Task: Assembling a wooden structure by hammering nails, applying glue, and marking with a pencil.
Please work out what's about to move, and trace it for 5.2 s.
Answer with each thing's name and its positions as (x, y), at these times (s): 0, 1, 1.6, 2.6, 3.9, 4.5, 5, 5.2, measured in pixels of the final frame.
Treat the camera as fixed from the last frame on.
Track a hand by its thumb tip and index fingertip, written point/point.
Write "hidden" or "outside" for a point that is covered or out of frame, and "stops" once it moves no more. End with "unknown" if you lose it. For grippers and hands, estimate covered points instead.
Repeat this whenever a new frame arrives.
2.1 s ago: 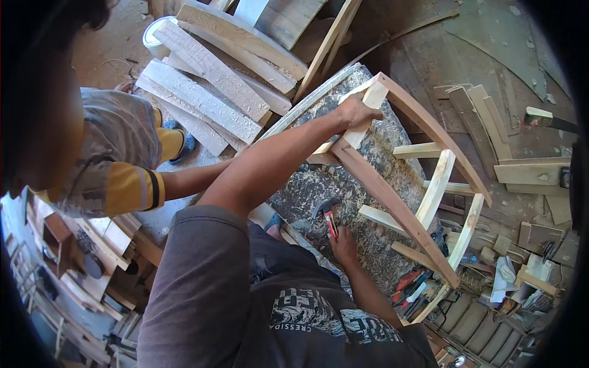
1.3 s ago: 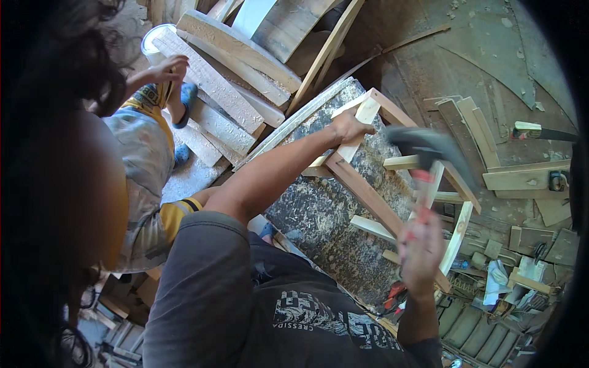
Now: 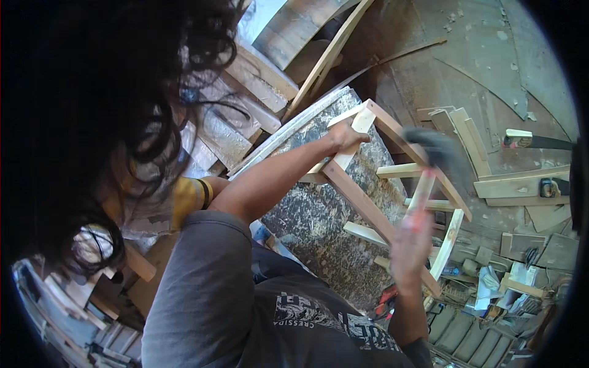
wooden chair frame: (391, 189) (398, 197) stops
red-handled claw hammer: (421, 195) (334, 264) (323, 244) (314, 224) (212, 98) (211, 91) (206, 97) (200, 97)
metal nail punch: hidden hidden hidden hidden (109, 50) (126, 72) (115, 69) (109, 67)
left hand: (368, 141)/(359, 129) (314, 177)/(314, 156) (259, 148)/(267, 142) (168, 270)/(165, 270) (103, 60)/(103, 64) (133, 78)/(134, 77) (116, 76)/(117, 75) (105, 66)/(104, 66)
right hand: (405, 222)/(401, 223) (330, 275)/(336, 272) (327, 257)/(335, 252) (323, 233)/(326, 226) (216, 106)/(222, 110) (208, 94)/(215, 101) (205, 104)/(213, 110) (200, 107)/(205, 112)

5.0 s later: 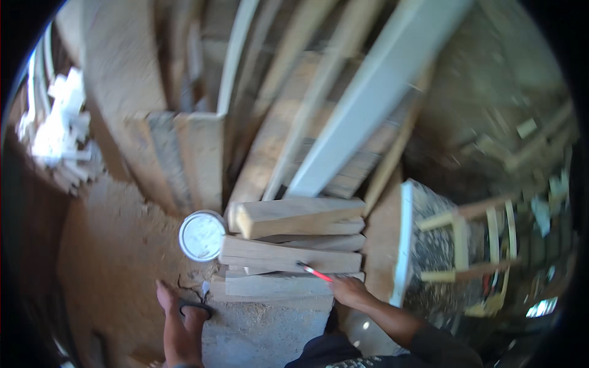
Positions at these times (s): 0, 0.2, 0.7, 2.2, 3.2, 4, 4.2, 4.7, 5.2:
red-handled claw hammer: (319, 275) (319, 281) (427, 327) (489, 281) hidden (484, 286) (503, 280) (501, 299) (498, 300)
metal nail punch: (166, 286) (166, 295) (442, 259) (458, 261) (458, 261) (461, 261) (455, 258) (485, 240) (491, 250)
left hand: (166, 285)/(164, 282) (160, 297)/(158, 296) (448, 269)/(443, 265) (462, 267)/(454, 265) (462, 266)/(455, 264) (464, 265)/(457, 264) (460, 262)/(455, 260) (491, 244)/(488, 246) (494, 256)/(490, 257)
right hand: (331, 284)/(334, 281) (329, 290)/(329, 287) (435, 334)/(429, 333) (491, 292)/(490, 288) unknown

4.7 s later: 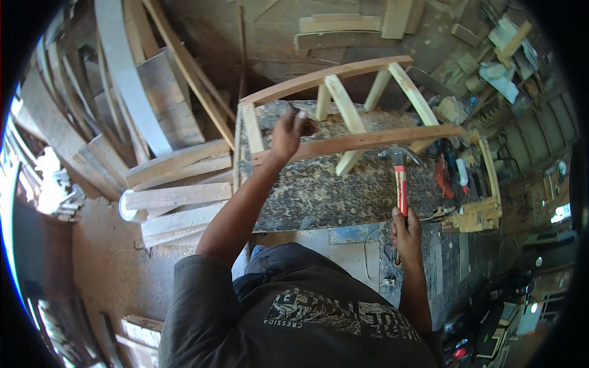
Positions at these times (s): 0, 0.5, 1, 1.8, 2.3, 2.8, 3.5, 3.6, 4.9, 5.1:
red-handled claw hammer: (402, 189) (420, 195) (422, 140) (525, 221) (486, 198) (451, 206) (473, 180) (478, 167) (526, 142) (534, 137)
metal nail punch: (293, 110) (353, 123) (361, 129) (371, 135) (372, 136) (316, 81) (436, 115) (436, 114) (438, 117) (445, 118)
left hand: (299, 109)/(307, 116) (364, 129)/(362, 133) (366, 134)/(362, 134) (378, 140)/(373, 140) (375, 140)/(369, 139) (330, 82)/(335, 86) (440, 123)/(437, 123) (442, 125)/(440, 124) (439, 124)/(434, 124) (446, 126)/(440, 125)
right hand: (395, 208)/(395, 217) (416, 216)/(414, 222) (420, 165)/(419, 177) (496, 196)/(489, 191) (462, 195)/(461, 192) (442, 224)/(435, 230) (471, 193)/(466, 196) (477, 180)/(471, 183) (527, 123)/(525, 114) (523, 143)/(523, 128)

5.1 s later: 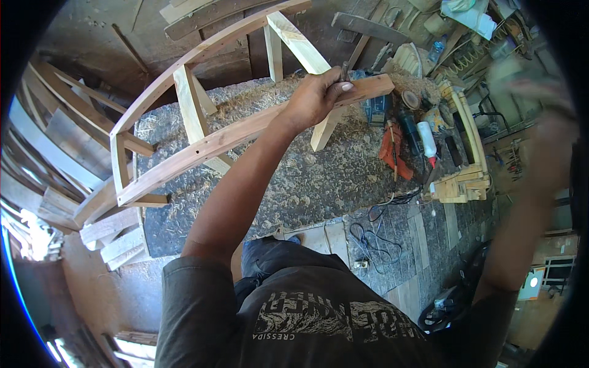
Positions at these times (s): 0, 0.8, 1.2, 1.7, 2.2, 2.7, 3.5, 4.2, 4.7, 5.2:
red-handled claw hammer: (543, 90) (384, 56) (233, 21) (170, 33) (179, 33) (182, 25) (137, 81) (76, 111) (65, 84) (47, 79)
metal nail punch: (344, 73) (151, 61) (172, 57) (175, 57) (175, 56) (178, 53) (98, 131) (104, 132) stops
left hand: (347, 85)/(339, 86) (158, 61)/(164, 63) (178, 59)/(183, 60) (180, 58)/(183, 62) (180, 60)/(180, 64) (184, 56)/(184, 61) (104, 129)/(109, 130) (110, 131)/(115, 131) stops
right hand: (517, 103)/(512, 67) (391, 82)/(389, 91) (239, 34)/(256, 41) (178, 36)/(194, 33) (186, 42)/(199, 37) (190, 34)/(199, 31) (145, 91)/(153, 93) (85, 109)/(94, 104) (45, 99)/(52, 93) unknown

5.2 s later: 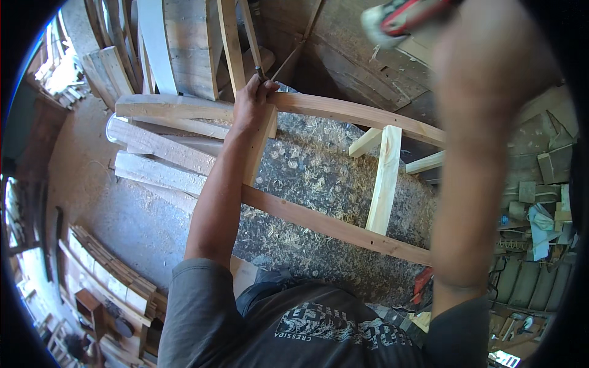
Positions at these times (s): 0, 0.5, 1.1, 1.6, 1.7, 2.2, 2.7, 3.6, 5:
wooden chair frame: (370, 177) (370, 177) (370, 177) (370, 177) (383, 177) (386, 175) (397, 184) stops
red-handled claw hammer: (423, 11) (463, 10) (511, 173) (509, 231) (495, 237) (471, 241) (520, 198) (556, 200) (516, 259)
metal nail punch: (261, 75) (262, 75) (280, 44) (453, 113) (446, 119) (453, 114) (471, 127) (471, 130) (464, 117)
left hand: (268, 82)/(271, 87) (268, 82)/(271, 85) (298, 53)/(301, 60) (454, 123)/(448, 119) (451, 126)/(443, 119) (456, 125)/(448, 120) (471, 137)/(467, 140) (474, 140)/(468, 140) (467, 129)/(462, 132)

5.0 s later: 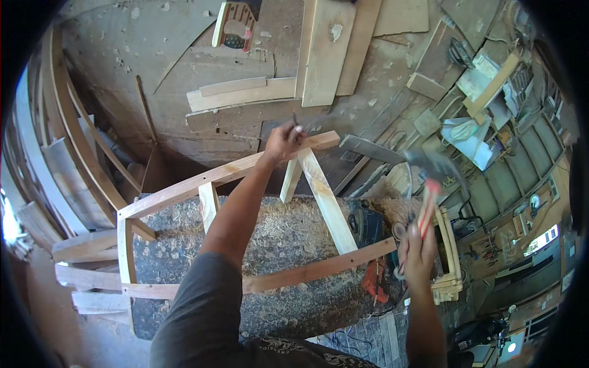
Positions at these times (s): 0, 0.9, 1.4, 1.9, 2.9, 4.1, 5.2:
wooden chair frame: (253, 221) (253, 221) (253, 221) (253, 221) (281, 236) (222, 265) (249, 274)
red-handled claw hammer: (428, 204) (367, 297) stops
metal nail punch: (295, 121) (324, 317) hidden hidden hidden hidden hidden
white glue bottle with red cap: (411, 265) (411, 265) (411, 265) (411, 265) (411, 265) (411, 265) (440, 248)
left hand: (304, 130)/(304, 135) (326, 327)/(320, 324) (314, 328)/(309, 320) (263, 334)/(258, 330) outside/(261, 353) (152, 318)/(139, 309) (151, 361)/(149, 344)
right hand: (411, 230)/(406, 224) (346, 315)/(347, 307) (355, 290)/(357, 287) (342, 280)/(343, 276) (388, 291)/(354, 239) (252, 319)/(248, 322) (442, 245)/(440, 236)

